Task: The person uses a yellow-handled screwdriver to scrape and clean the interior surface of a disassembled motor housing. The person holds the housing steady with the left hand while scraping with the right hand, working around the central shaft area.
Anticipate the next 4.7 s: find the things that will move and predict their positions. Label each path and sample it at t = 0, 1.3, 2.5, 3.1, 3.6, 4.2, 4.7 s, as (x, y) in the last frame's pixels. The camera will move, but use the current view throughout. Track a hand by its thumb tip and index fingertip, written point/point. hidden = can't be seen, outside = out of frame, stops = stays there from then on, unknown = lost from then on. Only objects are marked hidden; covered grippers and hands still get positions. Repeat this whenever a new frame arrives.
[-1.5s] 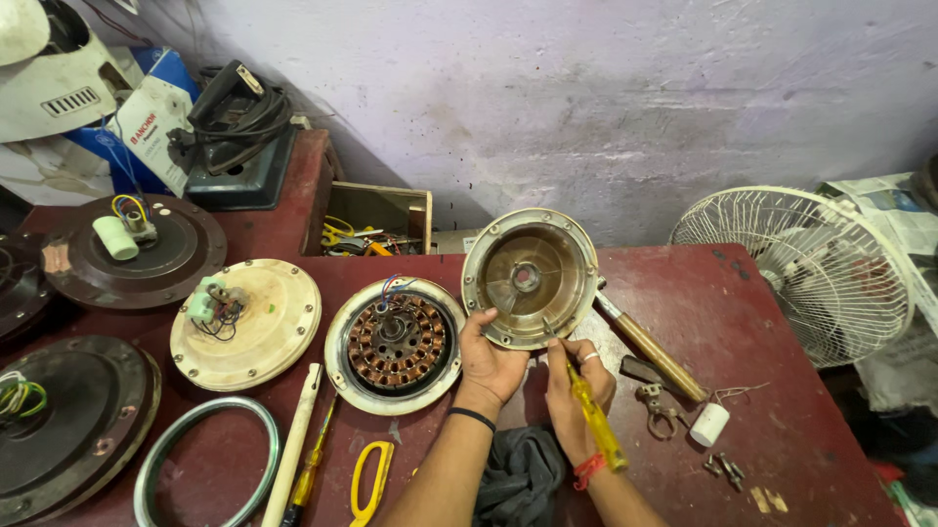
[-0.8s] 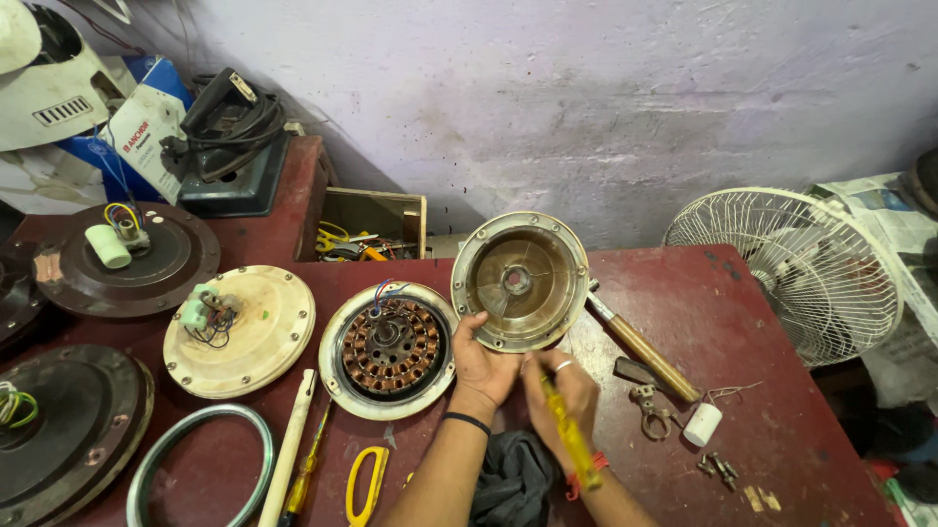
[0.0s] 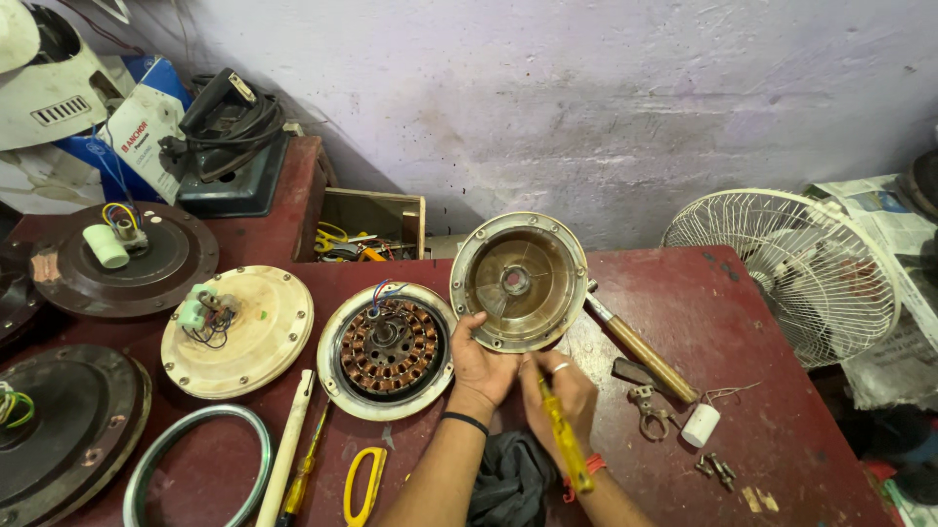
yellow-handled screwdriver: (561, 430) (552, 437) (562, 433) (564, 422) (567, 421) (574, 412) (549, 431)

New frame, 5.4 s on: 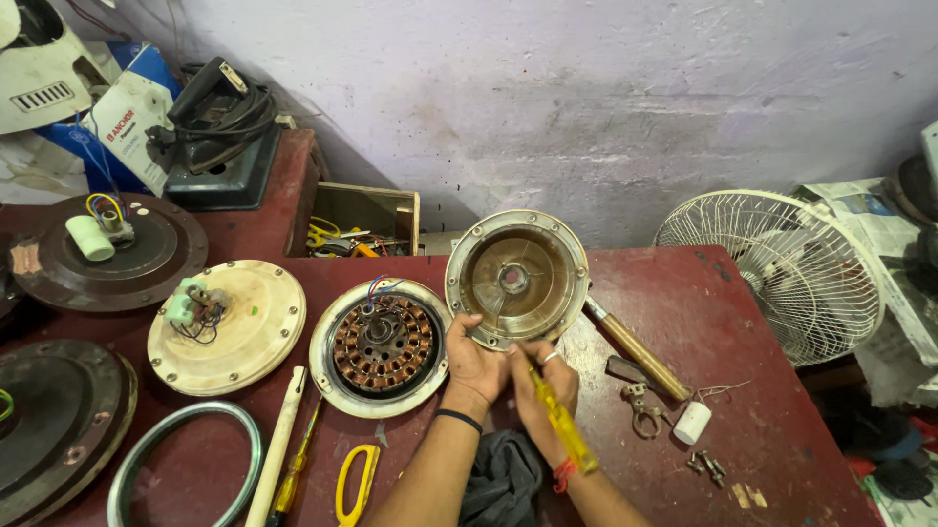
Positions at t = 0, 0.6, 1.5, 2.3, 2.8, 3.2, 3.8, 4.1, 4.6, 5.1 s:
yellow-handled screwdriver: (560, 417) (565, 419) (562, 416) (548, 433) (563, 420) (560, 430) (581, 417) (601, 400) (600, 406) (590, 403)
right hand: (519, 344)/(519, 346) (520, 348)/(517, 353) (521, 351)/(522, 348) (520, 356)/(523, 353) (522, 355)/(523, 360) (522, 352)/(522, 353) (545, 347)/(543, 351) (550, 342)/(548, 349) stops

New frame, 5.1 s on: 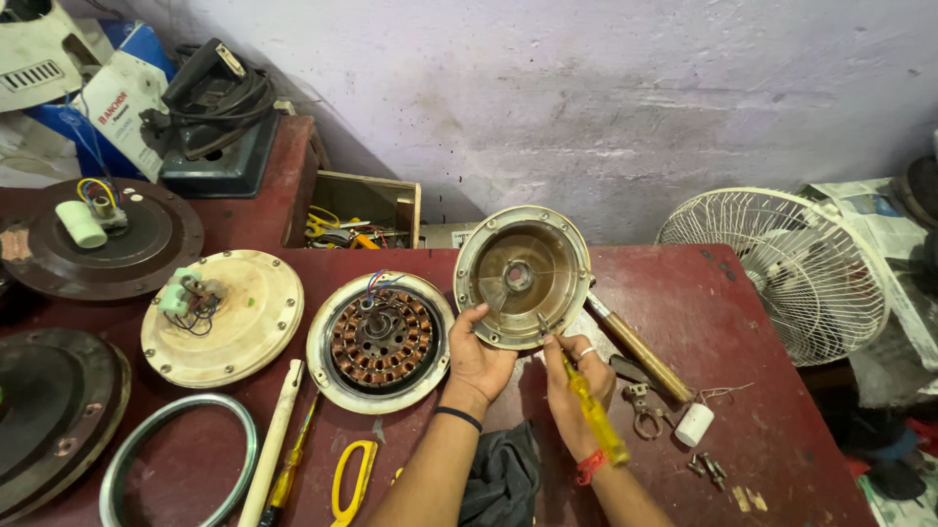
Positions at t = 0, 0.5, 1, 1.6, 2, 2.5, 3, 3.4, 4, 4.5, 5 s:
round metal motor housing cover: (522, 277) (529, 279) (523, 281) (531, 287) (525, 294) stops
yellow-handled screwdriver: (591, 404) (590, 398) (589, 407) (605, 406) (589, 425) (589, 420) (585, 441) (561, 434) (582, 423) (569, 415) (567, 403)
left hand: (482, 306)/(503, 289) (493, 315)/(510, 293) (469, 293)/(498, 279) (456, 290)/(510, 280) (438, 293)/(504, 275) (444, 293)/(503, 277) (446, 293)/(499, 278) (447, 294)/(500, 278) (459, 290)/(508, 279) (470, 293)/(508, 279) (474, 291)/(510, 279)
right hand: (548, 338)/(548, 343) (546, 337)/(546, 342) (549, 342)/(550, 345) (547, 347)/(547, 354) (535, 362)/(534, 363) (546, 363)/(546, 374) (538, 365)/(538, 371) (530, 357)/(529, 360) (534, 361)/(540, 357) (531, 345)/(539, 356) (531, 337)/(539, 348)

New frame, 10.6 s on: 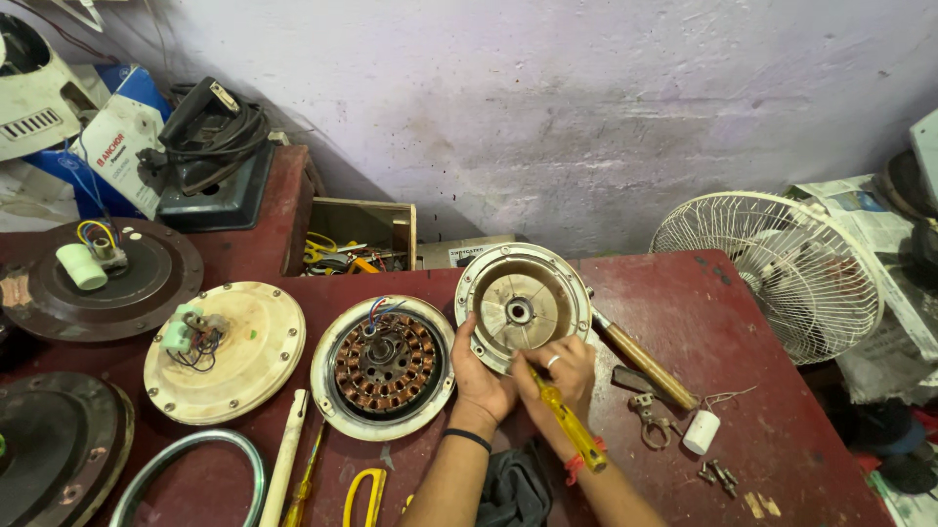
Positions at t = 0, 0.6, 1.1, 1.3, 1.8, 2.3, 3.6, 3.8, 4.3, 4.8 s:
yellow-handled screwdriver: (561, 413) (575, 415) (574, 420) (570, 426) (565, 428) (569, 427) (581, 419) (586, 415) (598, 404) (598, 406)

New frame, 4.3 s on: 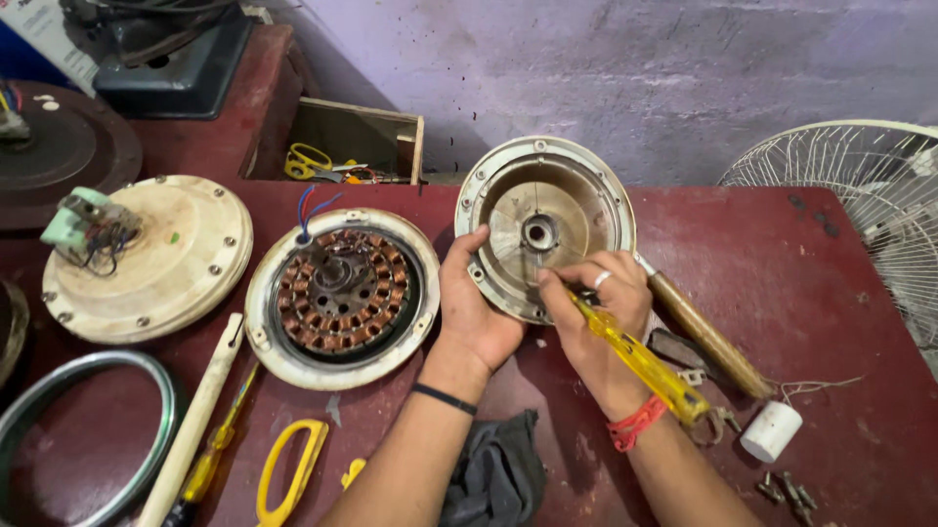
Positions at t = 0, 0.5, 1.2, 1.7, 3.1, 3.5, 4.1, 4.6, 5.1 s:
round metal motor housing cover: (544, 230) (537, 238) (534, 234) (528, 240) (531, 254) (528, 243) stops
yellow-handled screwdriver: (630, 351) (629, 355) (623, 349) (613, 352) (618, 357) (611, 367) (604, 374) (618, 368) (605, 372)
left hand: (480, 229)/(521, 213) (479, 238)/(522, 221) (477, 239)/(515, 223) (471, 245)/(507, 231) (440, 251)/(499, 226) (434, 247)/(498, 222) (433, 249)/(498, 226) stops
right hand: (538, 278)/(547, 282) (538, 286)/(548, 289) (529, 285)/(535, 283) (521, 288)/(530, 290) (535, 299)/(543, 299) (525, 310)/(530, 302) (520, 309)/(525, 293) (528, 297)/(537, 298) (533, 298)/(543, 305)

